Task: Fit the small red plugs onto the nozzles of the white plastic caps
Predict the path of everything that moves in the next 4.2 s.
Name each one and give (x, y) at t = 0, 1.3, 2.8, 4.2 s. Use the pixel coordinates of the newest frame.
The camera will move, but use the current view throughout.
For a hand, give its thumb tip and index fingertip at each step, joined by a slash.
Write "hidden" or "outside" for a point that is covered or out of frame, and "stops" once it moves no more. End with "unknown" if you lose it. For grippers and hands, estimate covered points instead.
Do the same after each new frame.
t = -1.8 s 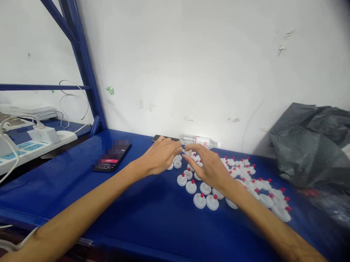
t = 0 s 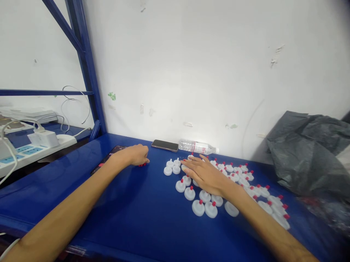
small red plug: (144, 164) hidden (180, 159) hidden
left hand: (148, 162)/(141, 165) (160, 154)/(159, 157) (177, 159)/(176, 162) (144, 164)/(141, 166)
right hand: (185, 169)/(179, 163) (180, 163)/(175, 162) (188, 165)/(183, 170) (180, 158)/(176, 160)

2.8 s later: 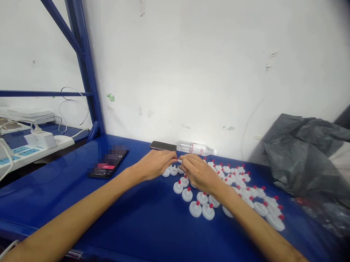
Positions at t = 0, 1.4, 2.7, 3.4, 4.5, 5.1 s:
white plastic nozzle cap: (173, 171) (173, 171) (182, 161) (179, 160) (181, 171) hidden
small red plug: hidden (139, 166) (177, 160) (178, 155) hidden hidden
left hand: (175, 160)/(173, 164) (141, 165)/(139, 167) (176, 160)/(178, 161) (180, 171)/(184, 155) (140, 167)/(137, 167) (166, 157)/(167, 159)
right hand: (185, 166)/(181, 172) (177, 160)/(174, 161) (180, 162)/(177, 161) (185, 165)/(173, 163) (174, 171)/(175, 171) (174, 171)/(174, 173)

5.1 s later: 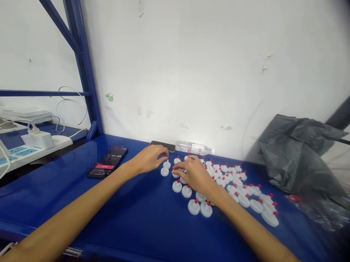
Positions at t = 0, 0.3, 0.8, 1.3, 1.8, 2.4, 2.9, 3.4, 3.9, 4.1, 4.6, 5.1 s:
white plastic nozzle cap: (167, 164) (167, 165) (178, 160) (180, 159) (178, 160) (158, 161) (155, 163) (155, 163) hidden hidden hidden (169, 166)
white plastic nozzle cap: (165, 172) (165, 172) (165, 172) (165, 172) (165, 172) (165, 172) (165, 172) (166, 170) (175, 163) (175, 161) (179, 159) (180, 168)
small red plug: (167, 156) (168, 160) (175, 156) (176, 157) (176, 157) (164, 157) (156, 157) hidden hidden hidden hidden hidden
small red plug: hidden hidden hidden hidden hidden hidden hidden (162, 159) (173, 159) (173, 159) (177, 155) hidden
left hand: (166, 157)/(167, 159) (167, 162)/(170, 163) (177, 157)/(175, 156) (179, 157)/(176, 157) (174, 157)/(175, 162) (158, 157)/(160, 160) (138, 169)/(135, 168) (161, 160)/(162, 163) (175, 159)/(175, 161) (174, 159)/(175, 159) (176, 157)/(174, 166) (168, 160)/(167, 165)
right hand: (173, 170)/(173, 172) (175, 164)/(174, 165) (175, 164)/(177, 155) (178, 161)/(177, 152) (180, 161)/(175, 152) (173, 170)/(167, 170) (170, 181)/(162, 175) (167, 181)/(162, 171) (176, 169)/(172, 168) (177, 168)/(172, 168) (185, 162)/(179, 170) (204, 153)/(200, 150)

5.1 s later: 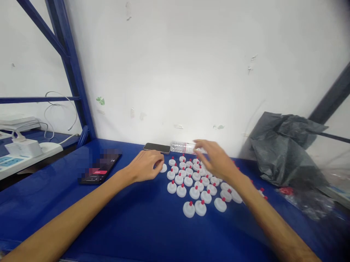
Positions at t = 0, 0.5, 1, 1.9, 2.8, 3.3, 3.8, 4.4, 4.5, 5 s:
left hand: (162, 162)/(161, 167) (161, 157)/(160, 151) (181, 165)/(180, 154) (163, 161)/(162, 152) (164, 162)/(162, 154) (163, 162)/(162, 154) (164, 161)/(163, 153) (164, 161)/(163, 153) (164, 161)/(163, 154) (165, 161)/(164, 165)
right hand: (196, 153)/(193, 150) (259, 151)/(241, 157) (222, 149)/(210, 158) (226, 162)/(222, 160) stops

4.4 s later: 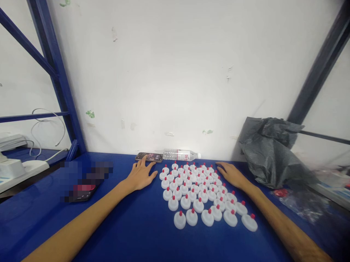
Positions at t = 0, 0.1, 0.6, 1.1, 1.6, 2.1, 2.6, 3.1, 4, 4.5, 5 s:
left hand: (157, 171)/(155, 163) (156, 171)/(155, 163) (157, 171)/(157, 174) (157, 172)/(157, 175) (158, 171)/(157, 175) (157, 171)/(156, 175) (157, 172)/(156, 175) (157, 167)/(156, 171) (161, 171)/(161, 171) (161, 162)/(156, 166) (155, 160)/(155, 170)

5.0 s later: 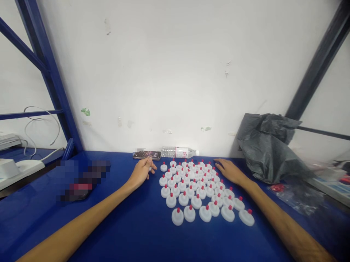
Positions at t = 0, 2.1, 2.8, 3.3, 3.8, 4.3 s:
left hand: (152, 158)/(153, 167) (156, 167)/(155, 170) (158, 171)/(158, 173) (158, 172)/(158, 176) stops

